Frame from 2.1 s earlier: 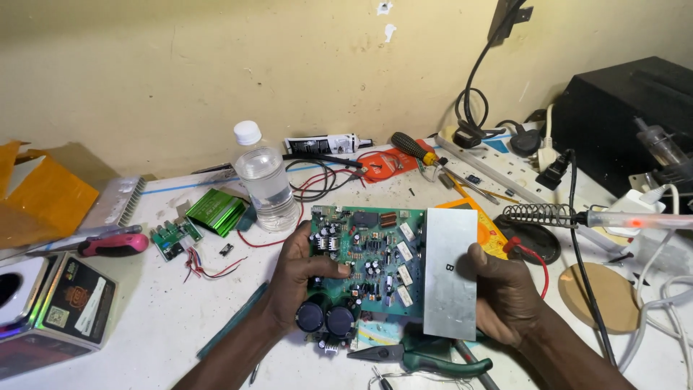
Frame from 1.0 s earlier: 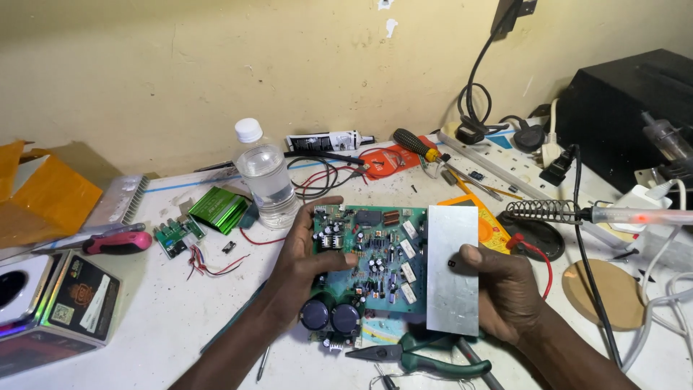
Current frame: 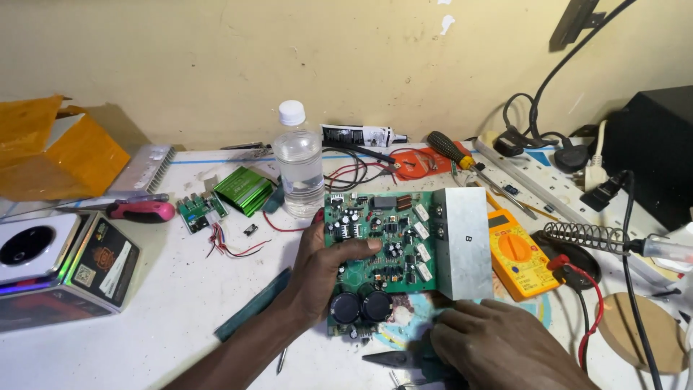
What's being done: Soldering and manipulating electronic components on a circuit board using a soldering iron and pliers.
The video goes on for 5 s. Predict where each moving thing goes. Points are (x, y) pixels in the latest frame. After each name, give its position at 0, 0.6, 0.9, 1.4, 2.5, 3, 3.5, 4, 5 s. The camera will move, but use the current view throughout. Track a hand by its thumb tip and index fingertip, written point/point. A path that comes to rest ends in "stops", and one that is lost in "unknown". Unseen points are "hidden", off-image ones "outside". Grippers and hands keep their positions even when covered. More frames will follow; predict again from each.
green circuit board with aluminium heatsink: (403, 251) (417, 253) (414, 253) (420, 255) (425, 256) (427, 255) (425, 256) (430, 256) (407, 261)
green-handled needle-nose pliers: (420, 360) (489, 253) (480, 256) (481, 259) (482, 265) (485, 262) (482, 265) (491, 263) (519, 260)
left hand: (373, 242)/(318, 217) (389, 257)/(340, 215) (391, 254)/(333, 216) (397, 259)/(355, 259) (401, 261)/(337, 251) (404, 259)/(378, 257) (399, 258)/(358, 255) (404, 259)/(372, 245) (389, 240)/(341, 216)
right hand: (449, 363)/(453, 356) (502, 271)/(522, 270) (505, 266)/(515, 274) (507, 273)/(518, 278) (513, 276)/(530, 291) (513, 276)/(532, 285) (512, 284)/(527, 285) (521, 273)/(533, 282) (532, 268)/(530, 260)

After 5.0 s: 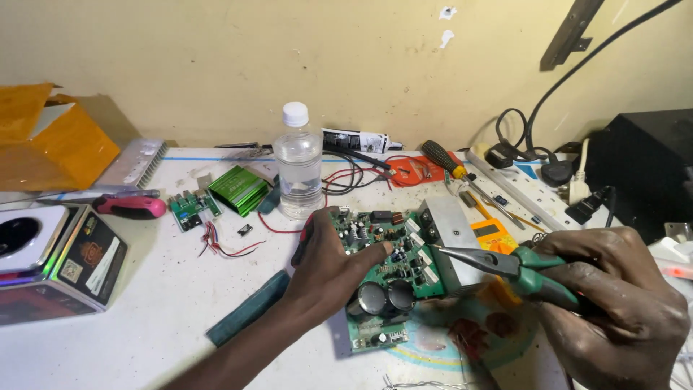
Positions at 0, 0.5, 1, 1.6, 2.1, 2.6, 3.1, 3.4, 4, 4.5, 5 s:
green circuit board with aluminium heatsink: (403, 265) (425, 243) stops
green-handled needle-nose pliers: (515, 268) (511, 264) (478, 282) (532, 272) (533, 298) (533, 306) (534, 304) (533, 300) (535, 304) (525, 291) (528, 293)
tiny electronic component with wire leads: (435, 248) (445, 234) (431, 242) (455, 264) (454, 293) (456, 306) (454, 299) (457, 296) (460, 308) (451, 279) (463, 290)
left hand: (386, 245)/(337, 219) (415, 245)/(426, 212) (423, 245)/(432, 232) (443, 264)/(445, 265) (449, 305)/(451, 318) (447, 315)/(451, 327) (446, 306)/(448, 315) (451, 304)/(450, 312) (452, 319)/(452, 325) (442, 287)/(447, 294) (448, 282)/(462, 297)
right hand: (527, 275)/(526, 268) (501, 288)/(510, 287) (459, 303)/(473, 320) (531, 276)/(536, 274) (539, 303)/(541, 297) (537, 316)/(537, 299) (540, 316)/(548, 307) (543, 307)/(553, 309) (539, 305)/(545, 301) (539, 294)/(546, 308) (534, 296)/(549, 314)

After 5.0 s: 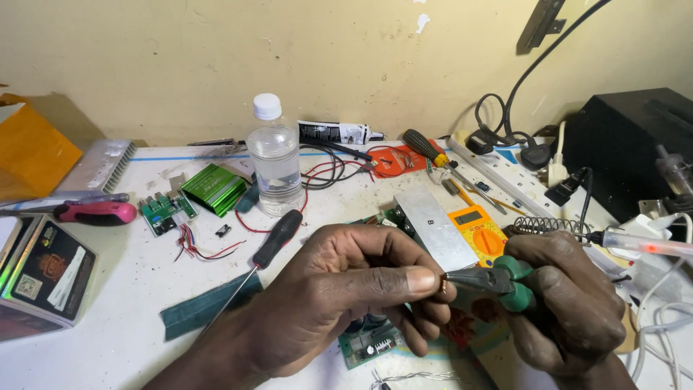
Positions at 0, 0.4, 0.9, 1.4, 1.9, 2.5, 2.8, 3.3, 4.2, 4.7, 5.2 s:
green-handled needle-nose pliers: (509, 282) (508, 281) (516, 266) (504, 269) (510, 272) (508, 279) (509, 269) (511, 268) (510, 273) (516, 284) (521, 283)
tiny electronic component with wire leads: (444, 283) (442, 274) (428, 257) (438, 261) (436, 262) (429, 265) (425, 254) (419, 248) (431, 263) (436, 273) (445, 270)
left hand: (426, 278)/(442, 291) (437, 280)/(435, 286) (418, 253)/(421, 260) (425, 254)/(427, 263) (424, 255)/(427, 264) (415, 255)/(421, 266) (409, 250)/(420, 257) (406, 243)/(418, 254) (418, 254)/(426, 263) (424, 263)/(431, 274) (428, 262)/(441, 272)
right hand: (514, 284)/(530, 301) (516, 284)/(521, 295) (512, 268)/(512, 271) (508, 276)/(508, 268) (527, 289)/(526, 281) (523, 316)/(532, 295) (519, 280)/(523, 276) (506, 268)/(518, 275) (522, 277)/(521, 275) (540, 327)/(535, 287) (534, 297)/(532, 284)

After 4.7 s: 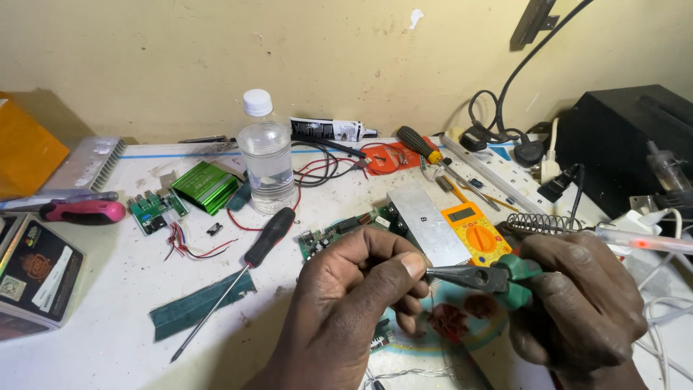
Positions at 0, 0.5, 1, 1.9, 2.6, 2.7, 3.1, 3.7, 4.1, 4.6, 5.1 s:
green-handled needle-nose pliers: (507, 281) (512, 280) (510, 287) (520, 293) (518, 299) (518, 298) (508, 285) (507, 280) (510, 275) (503, 273) (502, 275)
tiny electronic component with wire leads: (427, 271) (436, 268) (445, 280) (458, 294) (461, 303) (460, 301) (450, 285) (445, 277) (446, 270) (439, 264) (436, 261)
left hand: (415, 260)/(422, 271) (419, 260)/(432, 270) (431, 279)/(441, 273) (442, 293)/(453, 286) (446, 300)/(456, 290) (443, 299)/(456, 287) (433, 284)/(448, 275) (427, 276)/(443, 267) (432, 272)/(439, 263) (427, 265)/(427, 251) (425, 262)/(427, 252)
right hand: (530, 324)/(526, 283) (524, 293)/(523, 281) (510, 304)/(513, 291) (528, 326)/(537, 302) (513, 302)/(519, 302) (513, 302)/(519, 301) (509, 298)/(501, 284) (506, 288)/(510, 282) (511, 277)/(510, 276) (503, 278)/(500, 270) (507, 289)/(506, 274)

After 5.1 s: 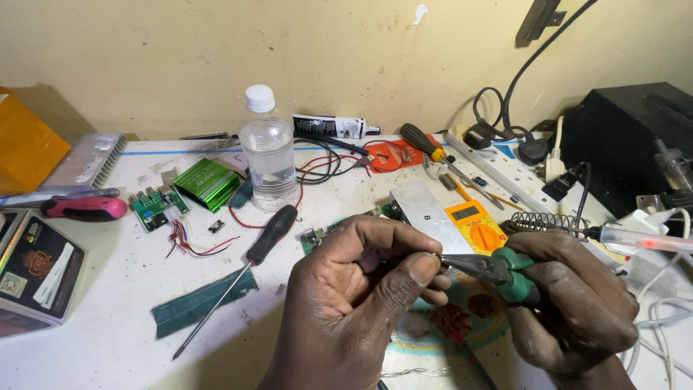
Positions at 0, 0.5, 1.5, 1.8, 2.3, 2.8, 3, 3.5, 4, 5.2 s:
green-handled needle-nose pliers: (507, 272) (493, 273) (482, 261) (492, 256) (504, 263) (509, 276) (509, 279) (511, 275) (530, 263) (528, 272)
tiny electronic component with wire leads: (440, 258) (423, 252) (412, 238) (424, 246) (444, 256) (450, 273) (448, 279) (439, 270) (459, 266) (454, 269)
left hand: (430, 259)/(431, 248) (411, 254)/(415, 249) (404, 244)/(407, 235) (416, 253)/(423, 247) (435, 268)/(440, 269) (444, 284)/(446, 287) (442, 290)/(443, 293) (434, 284)/(430, 292) (442, 273)/(442, 278) (445, 281)/(446, 282)
right hand: (512, 287)/(510, 271) (497, 293)/(504, 278) (490, 286)/(492, 273) (498, 273)/(491, 265) (508, 281)/(503, 264) (510, 284)/(503, 273) (514, 290)/(512, 279) (525, 275)/(531, 285) (526, 259)/(526, 261) (529, 277)/(534, 265)

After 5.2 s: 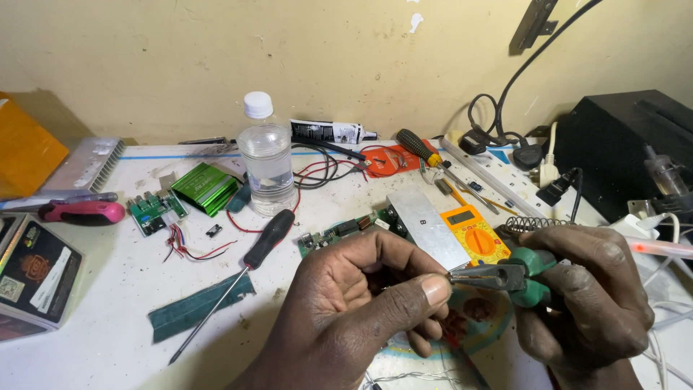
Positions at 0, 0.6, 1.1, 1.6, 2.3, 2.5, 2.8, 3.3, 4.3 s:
green-handled needle-nose pliers: (522, 276) (526, 286) (509, 266) (392, 373) (387, 379) stops
tiny electronic component with wire leads: (450, 274) (452, 285) (441, 262) (419, 254) (438, 297) (435, 292) (436, 277) (434, 290) (423, 268)
left hand: (441, 285)/(442, 286) (444, 291)/(445, 295) (429, 266)/(434, 271) (415, 259)/(417, 262) (430, 301)/(428, 309) (428, 296)/(427, 305) (429, 291)/(430, 287) (424, 299)/(424, 302) (330, 251)/(318, 244)
right hand: (523, 282)/(529, 270) (533, 298)/(537, 293) (508, 280)/(503, 280) (411, 386)/(445, 360) (452, 306)/(443, 292) (446, 300)/(444, 292) (446, 282)/(447, 271) (443, 295)/(443, 284) (430, 277)/(432, 272)

